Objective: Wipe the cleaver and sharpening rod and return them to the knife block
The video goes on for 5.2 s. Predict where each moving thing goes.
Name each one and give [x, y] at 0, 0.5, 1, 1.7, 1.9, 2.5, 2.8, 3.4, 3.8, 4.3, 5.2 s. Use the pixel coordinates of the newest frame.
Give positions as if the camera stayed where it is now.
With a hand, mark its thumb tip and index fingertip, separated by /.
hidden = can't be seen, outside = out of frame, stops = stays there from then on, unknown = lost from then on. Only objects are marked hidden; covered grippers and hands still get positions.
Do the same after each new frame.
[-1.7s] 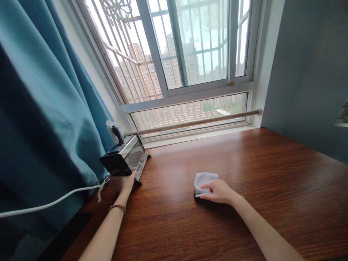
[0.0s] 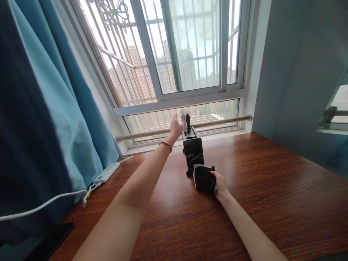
cleaver with white-wrapped handle: [183, 120] [183, 118] [161, 92] [169, 172] [180, 172] [183, 204] [184, 202] [181, 197] [185, 197] [188, 202] [184, 209]
black and white wiping cloth: hidden [205, 179] [206, 179] [196, 191] [206, 185] [214, 192] [214, 181] [190, 204] [195, 197] [210, 183] [185, 192]
left hand: [185, 121]/[179, 115] [186, 121]/[184, 121] [158, 88]/[158, 88] [153, 177]/[154, 171] [164, 183]/[164, 172] [182, 222]/[186, 229] [185, 225]/[181, 224] [189, 216]/[184, 221] [191, 214]/[186, 218] [194, 219]/[186, 224] [189, 225]/[184, 225]

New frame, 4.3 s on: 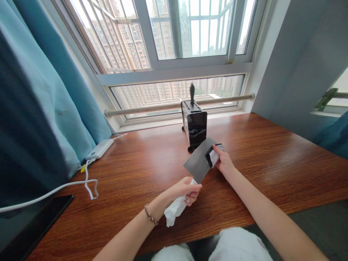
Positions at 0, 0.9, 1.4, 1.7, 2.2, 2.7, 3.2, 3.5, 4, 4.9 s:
cleaver with white-wrapped handle: [195, 172] [191, 178] [192, 175] [191, 181] [195, 178] [196, 176] [195, 173] [195, 162] [193, 169] [192, 169]
black and white wiping cloth: [214, 156] [193, 163] [202, 153] [192, 162] [212, 151] [220, 153] [222, 150] [230, 147] [230, 139] [211, 146]
left hand: [203, 186]/[194, 191] [199, 191]/[192, 192] [200, 192]/[194, 190] [199, 191]/[193, 190] [201, 200]/[198, 197] [201, 200]/[197, 196] [194, 195]/[194, 192] [181, 176]/[184, 173] [172, 177]/[176, 175] [172, 175]/[174, 175]
right hand: [213, 146]/[213, 146] [198, 172]/[197, 175] [199, 161]/[196, 154] [192, 173]/[185, 169] [215, 146]/[214, 146] [224, 142]/[220, 149] [229, 142]/[223, 144] [235, 140]/[231, 141] [237, 139]/[230, 142] [208, 151]/[204, 145]

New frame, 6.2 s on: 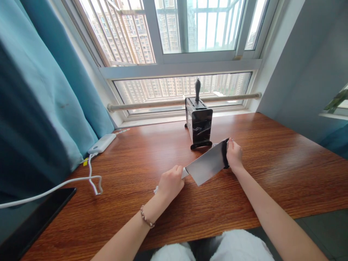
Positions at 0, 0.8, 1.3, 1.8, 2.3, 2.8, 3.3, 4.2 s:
cleaver with white-wrapped handle: [197, 169] [194, 164] [201, 150] [192, 162] [190, 165] [206, 156] [197, 172] [196, 162]
black and white wiping cloth: [226, 152] [204, 156] [188, 159] [218, 140] [205, 147] [190, 160] [207, 153] [226, 148]

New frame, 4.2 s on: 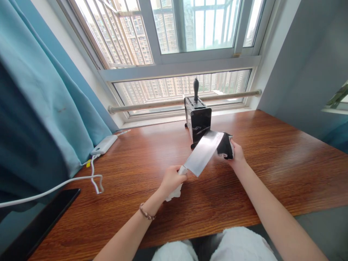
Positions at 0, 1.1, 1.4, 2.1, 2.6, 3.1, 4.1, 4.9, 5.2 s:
cleaver with white-wrapped handle: [196, 161] [185, 154] [186, 154] [190, 166] [191, 163] [187, 162] [192, 166] [193, 168] [194, 169]
black and white wiping cloth: [226, 146] [190, 164] [191, 165] [213, 143] [211, 160] [199, 180] [216, 153] [221, 149] [223, 146]
left hand: [185, 177]/[186, 177] [191, 187]/[190, 185] [191, 186]/[186, 188] [194, 193]/[189, 194] [198, 194]/[192, 192] [200, 188]/[189, 190] [198, 193]/[190, 193] stops
right hand: [229, 138]/[224, 137] [195, 178]/[185, 171] [196, 180]/[187, 175] [213, 153]/[207, 145] [211, 148]/[208, 148] [196, 178]/[190, 175] [214, 145]/[214, 144] [220, 142]/[220, 143] [224, 140]/[222, 141]

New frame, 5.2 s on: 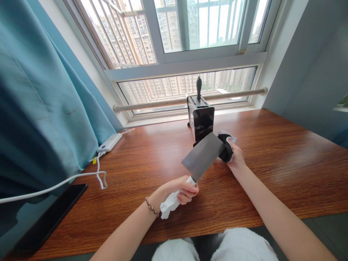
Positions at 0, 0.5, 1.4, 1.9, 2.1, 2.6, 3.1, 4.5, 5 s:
cleaver with white-wrapped handle: [196, 168] [198, 171] [197, 168] [195, 156] [196, 153] [180, 149] [181, 147] [196, 145] [134, 55]
black and white wiping cloth: [226, 146] [225, 151] [225, 152] [225, 154] [225, 154] [214, 164] [212, 164] hidden [212, 162]
left hand: [198, 193]/[191, 192] [198, 198]/[195, 196] [182, 169]/[197, 194] [183, 164]/[183, 167] [181, 162]/[182, 162] [161, 146]/[162, 140] [159, 129]/[159, 130] [183, 126]/[180, 129] [104, 11]/[92, 10]
right hand: [227, 139]/[225, 140] [226, 137]/[226, 148] [227, 138]/[225, 148] [227, 139]/[224, 148] [228, 140]/[225, 148] [214, 145]/[211, 157] [212, 147]/[206, 156] unknown

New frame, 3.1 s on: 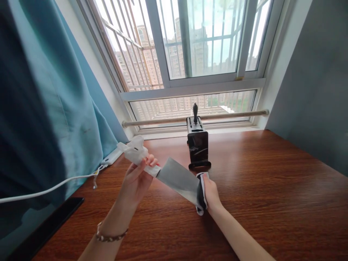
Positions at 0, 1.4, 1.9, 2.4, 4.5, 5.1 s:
cleaver with white-wrapped handle: [169, 174] hidden [111, 96] hidden hidden [187, 108]
black and white wiping cloth: [202, 193] hidden [203, 189] [204, 188] [204, 188] [213, 159]
left hand: [146, 160]/[147, 160] [159, 165]/[158, 166] [106, 85]/[99, 86] unknown

